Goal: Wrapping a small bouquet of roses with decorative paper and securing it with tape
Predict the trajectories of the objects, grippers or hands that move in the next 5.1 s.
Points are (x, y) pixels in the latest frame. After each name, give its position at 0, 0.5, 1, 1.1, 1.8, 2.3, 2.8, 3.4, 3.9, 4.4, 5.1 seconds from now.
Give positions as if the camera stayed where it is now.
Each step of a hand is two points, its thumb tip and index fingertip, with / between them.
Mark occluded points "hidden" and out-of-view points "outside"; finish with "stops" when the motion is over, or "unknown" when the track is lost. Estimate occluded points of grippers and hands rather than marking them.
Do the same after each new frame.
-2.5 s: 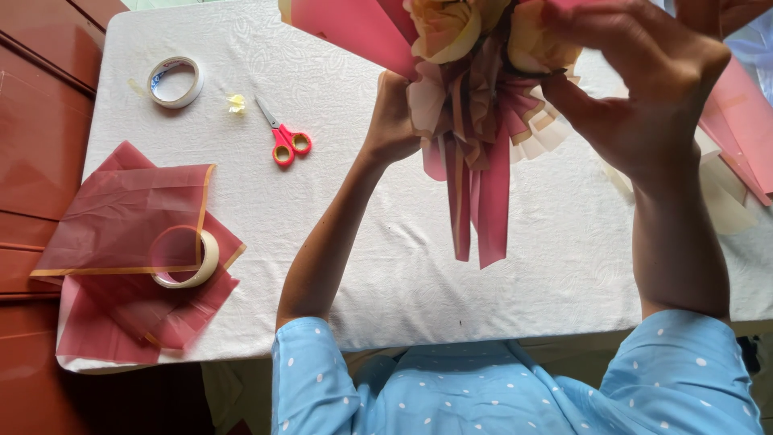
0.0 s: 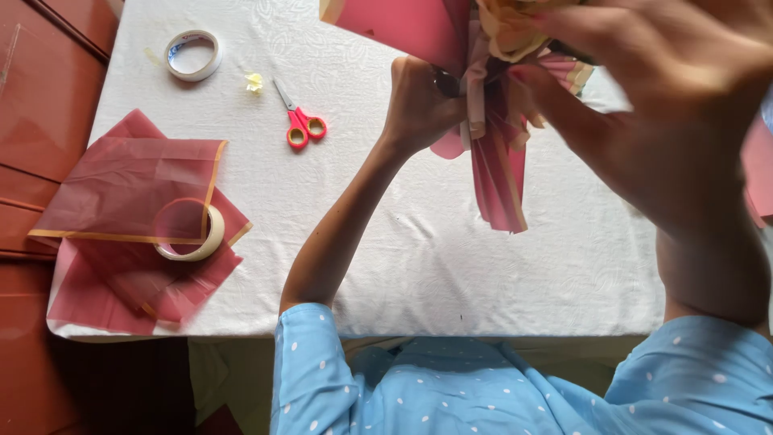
rose bouquet wrapped in pink paper: (495, 66) (479, 53) (493, 64) (495, 58) (481, 56) (475, 58) (476, 58) (483, 62) (485, 63) (486, 62) (495, 64)
left hand: (489, 71)/(439, 109) (466, 76)/(427, 95) (476, 62)/(425, 95) (475, 61)/(427, 97) (472, 59)/(419, 88) (465, 63)/(419, 84) (477, 65)/(422, 85) (481, 79)/(436, 93) (489, 75)/(429, 91) (495, 86)/(444, 83) (500, 100)/(469, 83)
right hand: (495, 52)/(532, 17) (460, 77)/(464, 96) outside/(613, 8) outside/(569, 5) (528, 53)/(521, 51) (511, 27)/(507, 28) (514, 30)/(512, 26) (482, 6)/(499, 42) (535, 26)/(516, 53) (504, 24)/(522, 37) (534, 28)/(549, 94)

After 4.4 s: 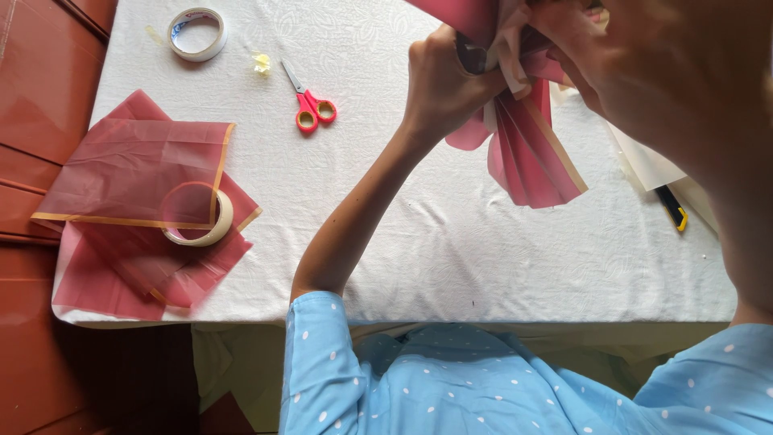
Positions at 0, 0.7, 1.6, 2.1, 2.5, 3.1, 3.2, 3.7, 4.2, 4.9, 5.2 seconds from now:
rose bouquet wrapped in pink paper: (513, 43) (520, 47) (518, 15) (517, 30) (520, 36) (507, 53) (486, 62) (481, 114) (464, 112) (470, 115) (471, 114)
left hand: (519, 70)/(466, 66) (522, 85)/(489, 67) (478, 70)/(447, 65) (474, 80)/(455, 80) (497, 58)/(487, 35) (494, 110)/(505, 72) (477, 119)/(492, 83) (440, 130)/(473, 106) (420, 132)/(460, 127) (441, 136)/(461, 118) (445, 136)/(451, 132)
right hand: (536, 3)/(556, 16) (568, 8)/(579, 77) (556, 57)/(588, 17) (546, 13)/(557, 12) (566, 13)/(583, 22) (563, 24)/(564, 11) (547, 42)/outside (518, 79)/(527, 76) (516, 67)/(496, 94) (504, 97)/(491, 102) (503, 97)/(474, 124)

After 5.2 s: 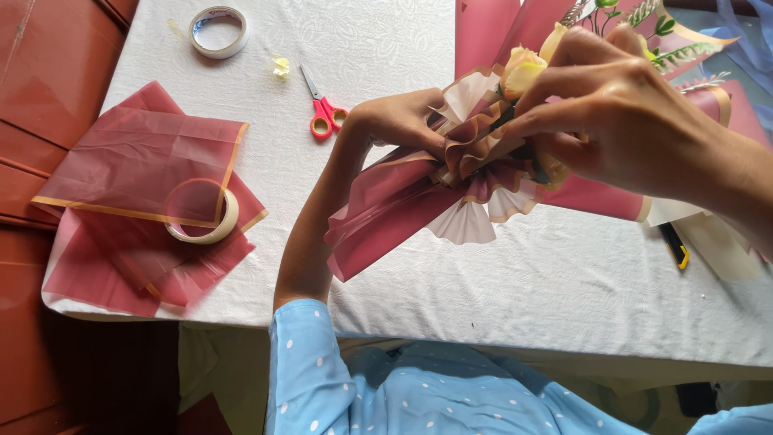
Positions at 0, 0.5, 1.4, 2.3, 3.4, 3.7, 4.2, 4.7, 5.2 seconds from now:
rose bouquet wrapped in pink paper: (489, 139) (492, 143) (489, 141) (491, 139) (494, 69) (488, 67) (499, 70) (502, 61) (476, 51)
left hand: (461, 158)/(465, 153) (462, 164)/(469, 154) (464, 163)/(488, 143) (459, 158)/(487, 126) (481, 71)/(452, 85) (473, 101)/(457, 95) (483, 84)/(460, 81) (466, 92)/(471, 75) (466, 83)/(467, 64)
right hand: (524, 126)/(494, 151) (526, 148)/(496, 147) (525, 133)/(520, 115) (525, 127)/(516, 145) (526, 40)/(547, 28) (541, 45)/(537, 40) (555, 51)/(563, 49) (548, 29)/(604, 15) (546, 59)/(565, 42)

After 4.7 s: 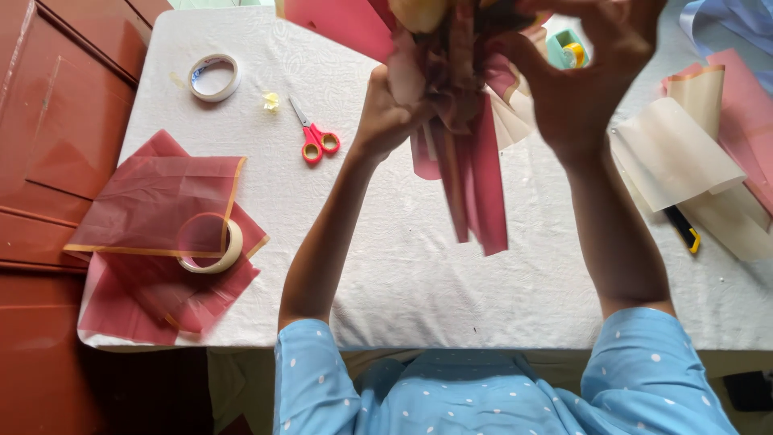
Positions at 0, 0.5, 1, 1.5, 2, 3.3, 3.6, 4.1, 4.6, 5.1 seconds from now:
rose bouquet wrapped in pink paper: (457, 63) (436, 57) (442, 65) (438, 66) (438, 70) (441, 72) (434, 68) (413, 68) (331, 58) (401, 68)
left hand: (433, 96)/(435, 80) (434, 88)/(435, 70) (442, 91)/(442, 75) (435, 104)/(435, 89) (431, 108)/(430, 95) (441, 100)/(415, 98) (442, 87)/(425, 91) (410, 83)/(402, 71) (362, 71)/(340, 63) (396, 99)/(386, 79)
right hand: (490, 28)/(539, 7) (500, 55)/(515, 36) (477, 46)/(498, 36) (488, 45)/(534, 20) (473, 77)/(496, 35) (520, 46)/(524, 16) (501, 65)/(501, 34) (484, 67)/(476, 54) (454, 124)/(458, 97) (510, 81)/(475, 41)

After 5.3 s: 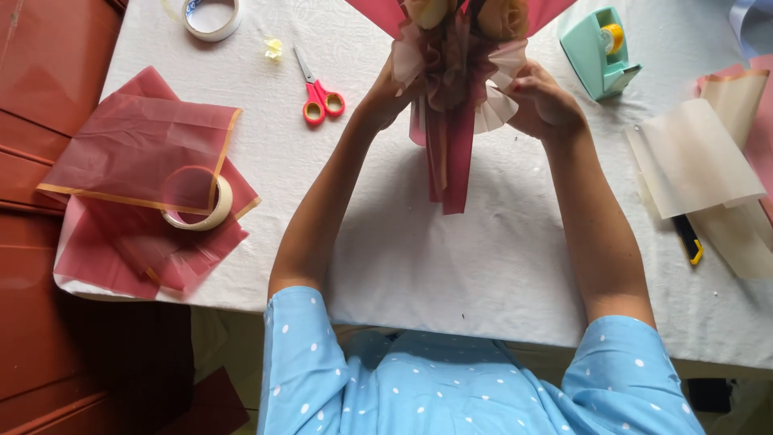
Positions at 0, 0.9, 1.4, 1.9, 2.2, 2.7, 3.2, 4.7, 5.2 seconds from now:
rose bouquet wrapped in pink paper: (454, 58) (458, 43) (469, 48) (472, 50) (473, 48) (477, 50) (484, 50) (492, 64) (497, 71)
left hand: (432, 79)/(429, 62) (457, 62)/(429, 39) (458, 72)/(437, 44) (470, 77)/(445, 43) (466, 74)/(442, 46) (467, 76)/(442, 55) (466, 68)/(440, 60) (457, 92)/(446, 66) (483, 100)/(476, 91)
right hand: (508, 86)/(481, 61) (488, 67)/(533, 48) (536, 19)/(538, 35) (523, 30)/(525, 22) (535, 35)/(520, 39) (527, 24)/(530, 25) (534, 21)/(538, 35) (531, 35)/(540, 59) (527, 66)/outside

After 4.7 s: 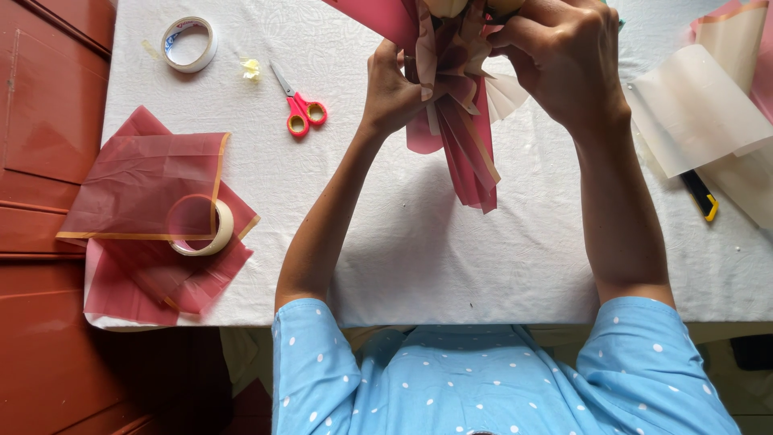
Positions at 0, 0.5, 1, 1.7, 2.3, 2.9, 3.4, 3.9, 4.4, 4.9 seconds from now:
rose bouquet wrapped in pink paper: (457, 54) (462, 61) (460, 55) (451, 50) (454, 54) (445, 51) (472, 82) (464, 123) (448, 120) (451, 117)
left hand: (430, 88)/(414, 64) (454, 92)/(446, 85) (452, 81)/(434, 75) (435, 81)/(433, 57) (443, 86)/(434, 77) (449, 74)/(432, 54) (471, 114)/(475, 107) (403, 174)/(414, 126) (450, 225)/(475, 187) (467, 203)/(488, 193)
right hand: (487, 21)/(502, 43) (492, 50)/outside (549, 13)/outside (502, 45)/(525, 21) (507, 15)/(512, 20) outside (512, 128)/(484, 95) (525, 174)/(514, 126) (509, 184)/(511, 176) (491, 222)/(501, 224)

